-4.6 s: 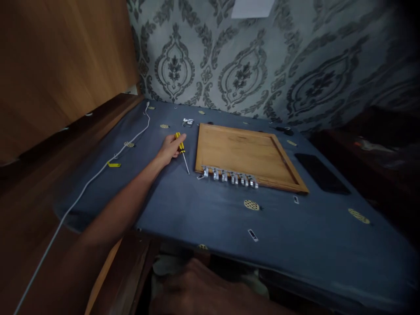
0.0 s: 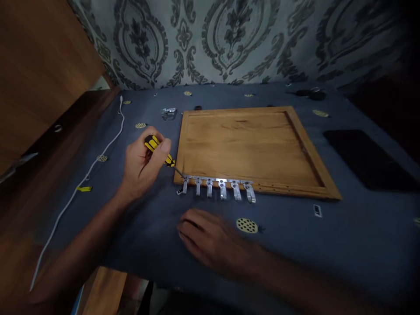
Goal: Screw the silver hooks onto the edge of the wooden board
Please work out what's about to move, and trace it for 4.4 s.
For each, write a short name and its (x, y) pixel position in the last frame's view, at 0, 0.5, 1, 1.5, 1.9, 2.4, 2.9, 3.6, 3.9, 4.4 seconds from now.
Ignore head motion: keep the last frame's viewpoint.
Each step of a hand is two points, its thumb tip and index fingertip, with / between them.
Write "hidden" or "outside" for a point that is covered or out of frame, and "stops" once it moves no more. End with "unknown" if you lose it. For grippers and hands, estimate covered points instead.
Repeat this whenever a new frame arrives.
yellow and black screwdriver: (168, 159) (173, 160) (177, 162) (177, 157) (182, 156) (190, 152) (192, 158) (195, 166) (198, 164) (190, 163)
left hand: (169, 139)/(162, 152) (176, 142)/(167, 152) (182, 145)/(172, 154) (188, 150)/(178, 157) (195, 149)/(182, 156) (198, 138)/(197, 138) (235, 120)/(205, 156) (201, 105)/(187, 121) (212, 92)/(200, 122) (196, 105)/(193, 120)

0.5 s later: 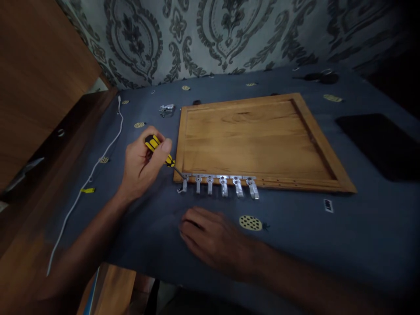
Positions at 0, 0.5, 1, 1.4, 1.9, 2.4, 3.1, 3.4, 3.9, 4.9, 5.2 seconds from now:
yellow and black screwdriver: (168, 159) (172, 160) (171, 156) (176, 155) (183, 151) (185, 156) (188, 165) (191, 163) (183, 162) (192, 171) (192, 169)
left hand: (169, 140)/(162, 151) (175, 144)/(167, 153) (182, 148)/(172, 156) (190, 146)/(176, 154) (191, 135)/(190, 135) (224, 113)/(198, 154) (188, 100)/(176, 118) (200, 85)/(191, 118) (184, 100)/(183, 116) (197, 91)/(190, 125) (210, 94)/(194, 125)

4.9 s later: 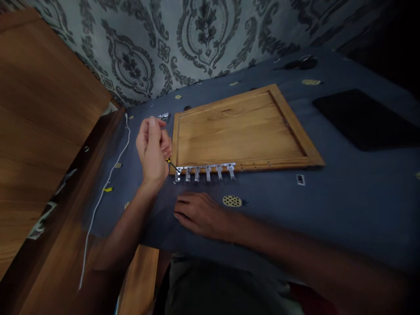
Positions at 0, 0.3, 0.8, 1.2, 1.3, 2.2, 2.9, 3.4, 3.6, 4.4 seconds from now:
yellow and black screwdriver: (168, 159) (168, 157) (168, 156) (169, 157) (168, 158) (161, 162) (161, 157) (166, 156) (169, 158) (149, 156)
left hand: (158, 110)/(164, 129) (165, 111)/(168, 129) (169, 111)/(166, 127) (179, 117)/(173, 132) (170, 113)/(166, 129) (145, 121)/(150, 135) (163, 125)/(166, 136) (169, 121)/(172, 132) (166, 122)/(171, 131) (131, 115)/(137, 126)

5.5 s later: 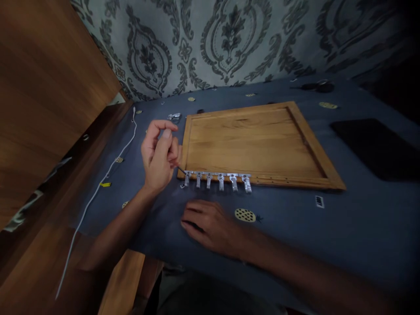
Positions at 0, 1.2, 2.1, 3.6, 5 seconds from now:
yellow and black screwdriver: (176, 164) hidden (177, 162) (194, 220) (158, 202)
left hand: (177, 125)/(175, 132) (184, 116)/(191, 131) (163, 105)/(166, 127) (190, 177)/(184, 186) (159, 199)/(145, 183)
right hand: (180, 222)/(183, 227) (182, 222)/(183, 227) (180, 224)/(184, 228) (183, 233)/(183, 229) (204, 257)/(196, 245)

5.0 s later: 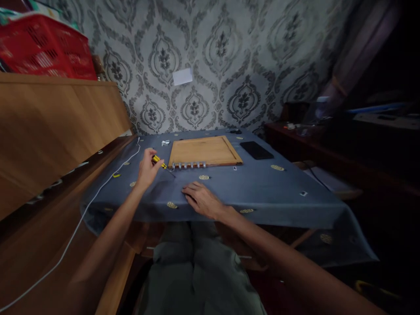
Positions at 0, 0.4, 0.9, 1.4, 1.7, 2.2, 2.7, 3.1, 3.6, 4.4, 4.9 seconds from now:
yellow and black screwdriver: (162, 164) (167, 161) (169, 146) (177, 144) (177, 144) (173, 143) (166, 142) (160, 146) (159, 153) stops
left hand: (163, 161)/(157, 154) (165, 155)/(163, 151) (167, 136)/(167, 134) (176, 137)/(178, 135) (176, 138)/(177, 136) (172, 137)/(172, 134) (163, 133)/(161, 133) (155, 140)/(155, 141) (155, 146)/(153, 149) stops
right hand: (185, 196)/(181, 195) (186, 197)/(182, 197) (177, 193)/(179, 196) (175, 191)/(178, 196) (176, 193)/(179, 197) (178, 196)/(179, 198) (176, 190)/(183, 195) (177, 183)/(190, 183) (176, 185)/(185, 190) stops

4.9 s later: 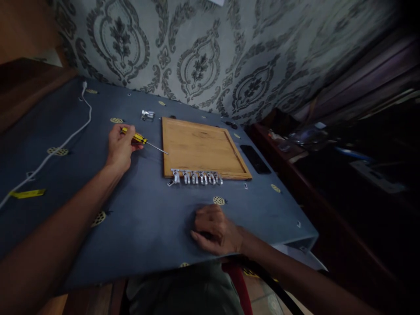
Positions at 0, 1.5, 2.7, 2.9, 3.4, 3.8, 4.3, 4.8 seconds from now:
yellow and black screwdriver: (142, 140) (149, 134) (143, 135) (158, 141) (185, 150) (208, 151) (206, 154) (206, 155)
left hand: (134, 124)/(131, 127) (142, 117)/(137, 119) (140, 118)/(133, 120) (154, 123)/(152, 121) (185, 137)/(187, 130) (207, 142)/(210, 133) (206, 147)/(206, 135) (205, 148)/(207, 138)
right hand: (192, 232)/(211, 241) (189, 229)/(208, 240) (189, 233)/(207, 244) (187, 233)/(205, 242) (176, 242)/(189, 244) (178, 254)/(187, 248) stops

